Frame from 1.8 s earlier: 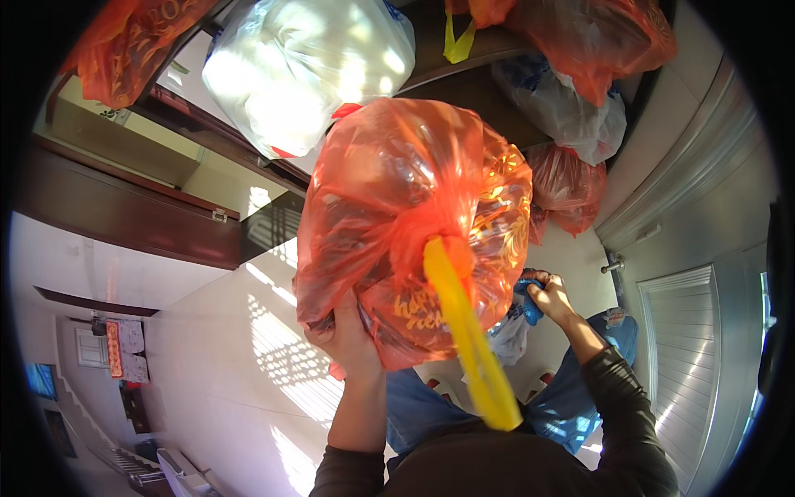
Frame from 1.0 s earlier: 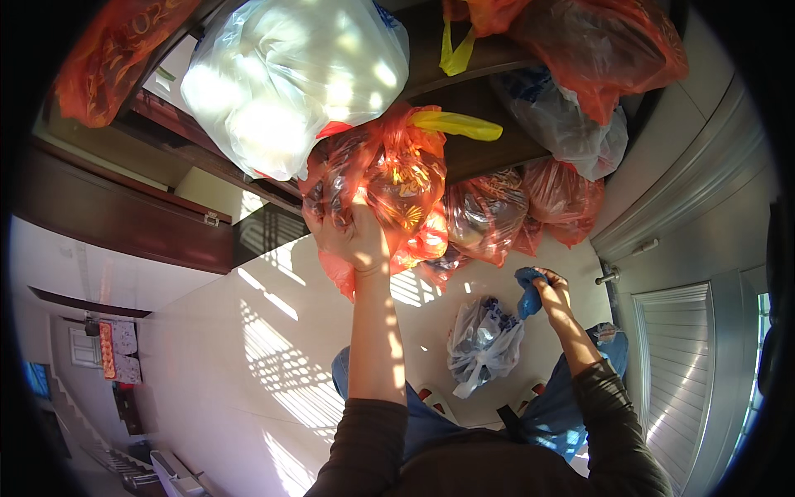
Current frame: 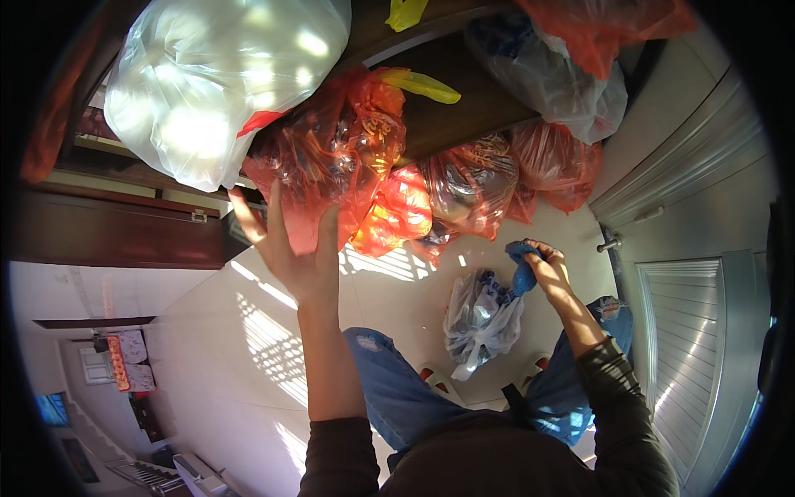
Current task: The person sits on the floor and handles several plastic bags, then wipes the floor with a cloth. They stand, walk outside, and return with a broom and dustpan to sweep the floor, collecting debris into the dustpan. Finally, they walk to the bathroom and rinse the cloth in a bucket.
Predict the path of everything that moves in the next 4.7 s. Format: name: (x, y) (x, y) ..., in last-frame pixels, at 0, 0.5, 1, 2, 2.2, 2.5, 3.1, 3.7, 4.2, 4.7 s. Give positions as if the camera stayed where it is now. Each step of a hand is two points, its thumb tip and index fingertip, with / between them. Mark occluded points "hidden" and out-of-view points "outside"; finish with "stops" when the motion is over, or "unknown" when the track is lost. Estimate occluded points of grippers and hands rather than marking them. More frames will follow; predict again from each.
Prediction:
red plastic bag with yellow handle: (330, 152) (325, 144) (331, 136) (315, 152) (308, 148) (319, 150) stops
white plastic bag with blue print: (482, 321) (482, 321) (482, 321) (482, 321) (482, 321) (482, 321) (488, 314) (477, 309) (460, 284) (461, 177)
blue cloth: (522, 265) (515, 266) (514, 266) (513, 266) (514, 267) (527, 261) (531, 269) (548, 269) (552, 337) (509, 283)
left hand: (330, 208)/(277, 182) (324, 201)/(321, 200) (352, 174)/(330, 147) (353, 158)/(350, 148) (364, 162)/(361, 148) (449, 266)/(444, 250) (484, 333)/(458, 304) (446, 321)/(438, 305) (379, 311)/(364, 291) (376, 182)/(360, 152)
right hand: (527, 254)/(521, 245) (520, 256)/(514, 245) (520, 255)/(515, 246) (519, 257)/(513, 245) (519, 257)/(514, 246) (533, 249)/(526, 239) (535, 261)/(531, 250) (541, 261)/(547, 257) (541, 348)/(517, 291) (511, 252)/(493, 219)

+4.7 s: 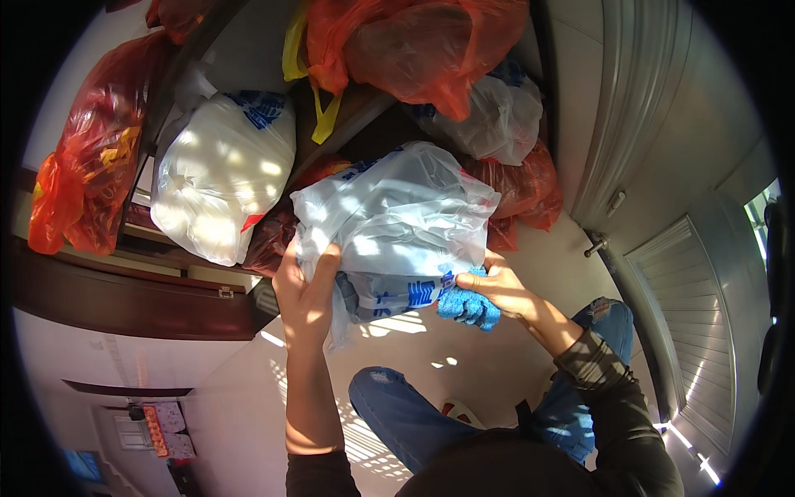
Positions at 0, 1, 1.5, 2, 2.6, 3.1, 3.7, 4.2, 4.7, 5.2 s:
white plastic bag with blue print: (395, 230) (386, 154) (378, 150) (360, 181) stops
blue cloth: (468, 304) (440, 208) (440, 198) (484, 295) (399, 313) (484, 309) (445, 318) (546, 256) (499, 333) (499, 332)
left hand: (328, 248)/(319, 229) (399, 189)/(343, 171) (385, 185)/(338, 171) (377, 311)/(364, 310) (379, 288)/(387, 282) (380, 282)/(391, 276) (365, 328)/(361, 323) (396, 321)/(392, 315) (417, 277)/(427, 276) (417, 273)/(423, 269)
right hand: (459, 278)/(447, 255) (418, 178)/(435, 134) (410, 169)/(420, 125) (489, 259)/(473, 272) (408, 329)/(390, 315) (484, 297)/(482, 294) (434, 329)/(430, 322) (550, 267)/(543, 250) (514, 340)/(498, 338) (511, 341)/(496, 338)

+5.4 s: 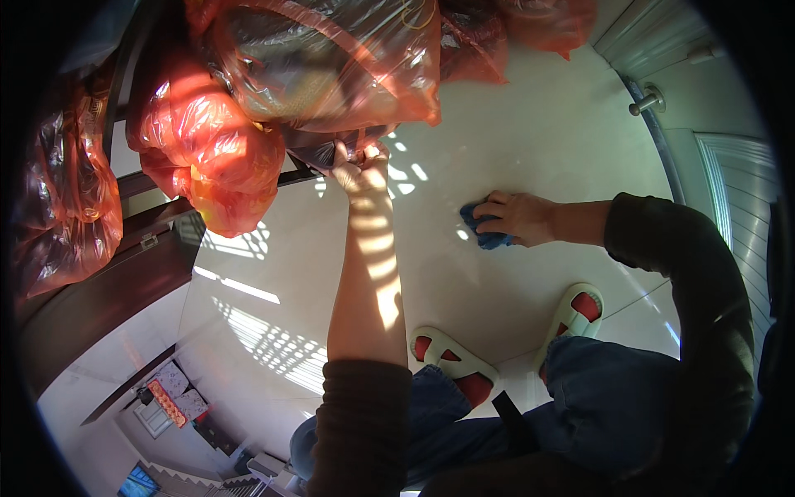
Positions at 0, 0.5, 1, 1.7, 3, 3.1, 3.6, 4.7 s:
blue cloth: (487, 224) (498, 222) (498, 222) (498, 222) (498, 222) (498, 222) (498, 222) (478, 203)
dark red plastic bag: (471, 47) (471, 47) (457, 28) (454, 26) (460, 31) (454, 35) stops
light red plastic bag: (550, 22) (550, 22) (550, 22) (550, 22) (549, 10) (539, 5) (539, 8) (537, 18)
left hand: (335, 142)/(343, 134) (350, 163)/(380, 166) (407, 64)/(426, 69) (413, 50)/(431, 69) (431, 62)/(436, 86) (442, 72)/(444, 96) (485, 76)/(483, 82) (473, 89)/(487, 88)
right hand: (512, 241)/(482, 231) (500, 83)/(496, 77) (432, 42)/(429, 46) (431, 56)/(438, 55) (533, 30)/(528, 22) (516, 21)/(510, 18) (535, 31)/(536, 28) (496, 209)/(482, 206)

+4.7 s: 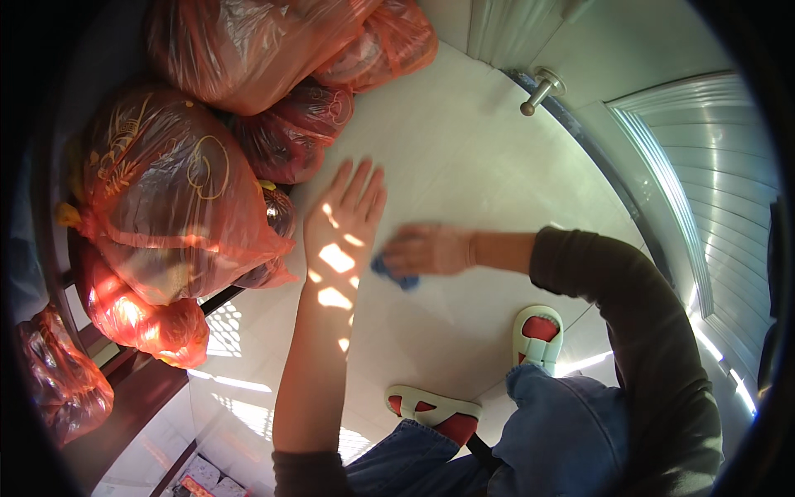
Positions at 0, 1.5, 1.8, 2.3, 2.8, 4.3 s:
blue cloth: (396, 268) (386, 372) (381, 151) (346, 230) (406, 291) (511, 200)
left hand: (332, 179)/(354, 164) (264, 389)/(266, 372) (275, 371)/(280, 354) (295, 353)/(301, 337) (333, 326)/(329, 300) (364, 243)/(345, 168)
right hand: (417, 267)/(400, 270) (388, 377)/(389, 376) (409, 168)/(385, 152) (373, 243)/(348, 234) (409, 306)/(388, 307) (529, 217)/(513, 206)

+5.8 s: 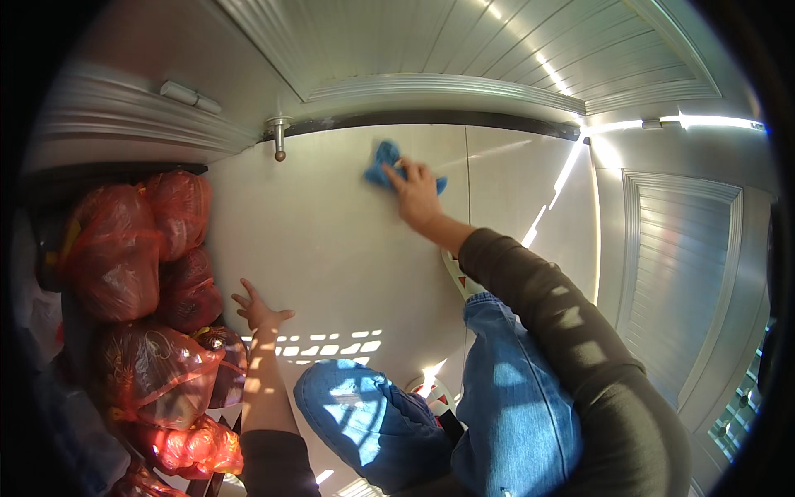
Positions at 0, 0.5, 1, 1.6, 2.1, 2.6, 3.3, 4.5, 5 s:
blue cloth: (393, 169) (403, 177) (505, 189) (700, 246) (563, 323) (548, 366) outside hidden hidden
left hand: (290, 314)/(241, 278) (286, 314)/(240, 278) (287, 306)/(242, 270) (305, 307)/(262, 281) (338, 329)/(291, 298) (387, 312)/(385, 314) unknown
right hand: (407, 193)/(387, 167) (432, 179)/(409, 179) (564, 375)/(562, 374) (711, 290)/(699, 255) (603, 328)/(566, 308) (576, 351)/(559, 343) outside unknown

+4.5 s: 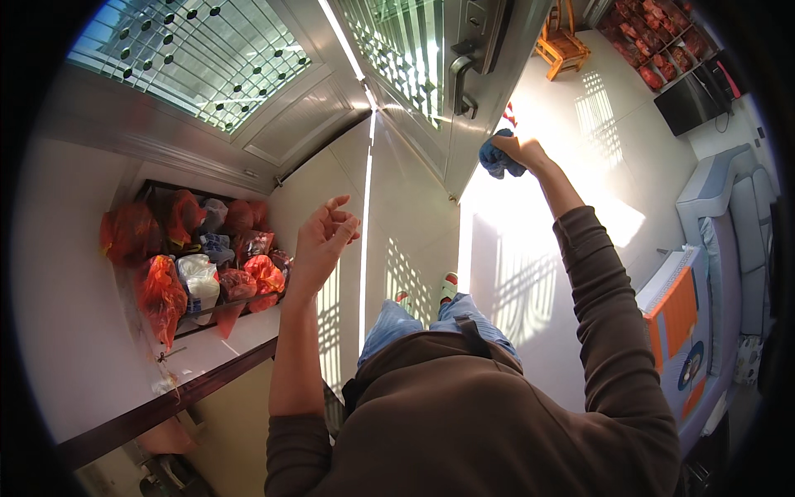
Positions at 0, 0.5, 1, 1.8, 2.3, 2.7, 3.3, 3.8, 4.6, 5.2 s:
blue cloth: (501, 154) (442, 216) (530, 214) (595, 91) (571, 33) (582, 25) outside hidden hidden hidden
metal door with glass panel: (422, 75) (367, 64) (275, 54) (307, 49) (307, 49) (307, 49) (307, 49) (307, 49) (307, 49) hidden
left hand: (352, 219)/(349, 200) (361, 209)/(338, 171) (340, 202)/(304, 177) (537, 114)/(524, 104) (563, 45)/(558, 44) (564, 12)/(552, 10) outside outside outside outside
right hand: (497, 139)/(501, 154) (445, 199)/(448, 194) (536, 198)/(529, 200) (596, 92)/(590, 99) (577, 42)/(581, 40) (587, 33)/(583, 33) (558, 6)/(556, 10) outside outside outside

